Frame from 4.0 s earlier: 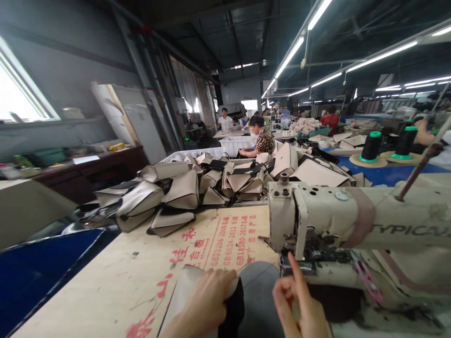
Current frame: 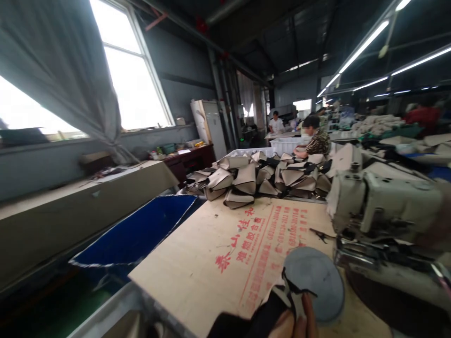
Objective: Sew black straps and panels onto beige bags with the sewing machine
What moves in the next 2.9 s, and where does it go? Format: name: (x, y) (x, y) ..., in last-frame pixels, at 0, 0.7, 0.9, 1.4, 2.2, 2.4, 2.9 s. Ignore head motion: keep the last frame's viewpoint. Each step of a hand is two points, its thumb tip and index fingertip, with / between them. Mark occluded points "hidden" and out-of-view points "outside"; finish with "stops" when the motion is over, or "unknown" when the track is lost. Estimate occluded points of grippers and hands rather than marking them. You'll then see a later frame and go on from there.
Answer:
beige bag with black lining and strap: outside (330, 278) (336, 274) (338, 271) (338, 276) (338, 275) (337, 271)

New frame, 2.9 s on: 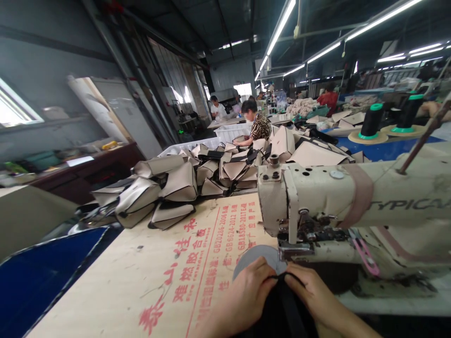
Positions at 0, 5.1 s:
beige bag with black lining and strap: (282, 308) (225, 259)
left hand: (272, 283)/(284, 285) (269, 240)/(271, 250)

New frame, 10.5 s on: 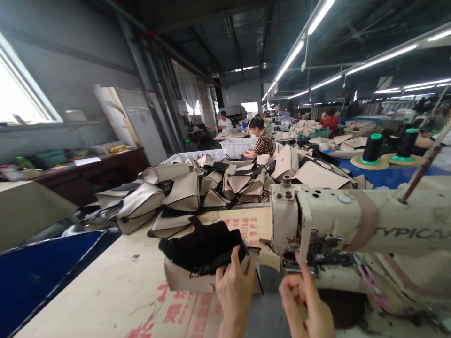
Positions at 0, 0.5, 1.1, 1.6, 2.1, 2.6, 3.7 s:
beige bag with black lining and strap: (208, 258) (200, 258) (231, 251) outside outside outside outside
left hand: (248, 264)/(237, 250) (225, 253)/(226, 241) (255, 261)/(261, 245) unknown
right hand: (284, 285)/(293, 256) (300, 302)/(294, 283) (281, 268)/(282, 265) (213, 312)/(207, 293) outside/(279, 326) (307, 335)/(289, 326) (307, 323)/(292, 306)

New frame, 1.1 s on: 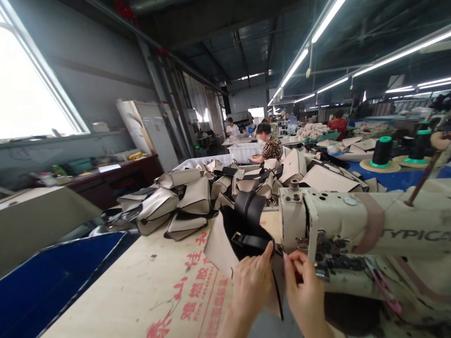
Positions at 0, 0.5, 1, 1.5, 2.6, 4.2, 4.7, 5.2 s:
beige bag with black lining and strap: (243, 249) outside outside outside (303, 334) (234, 294) (238, 301) (237, 292)
right hand: (291, 266)/(292, 263) (228, 305)/(222, 288) outside/(290, 321) (318, 330)/(300, 321) (317, 320)/(303, 304) (293, 279)/(288, 281) (296, 279)/(290, 275) (296, 271)/(290, 271)

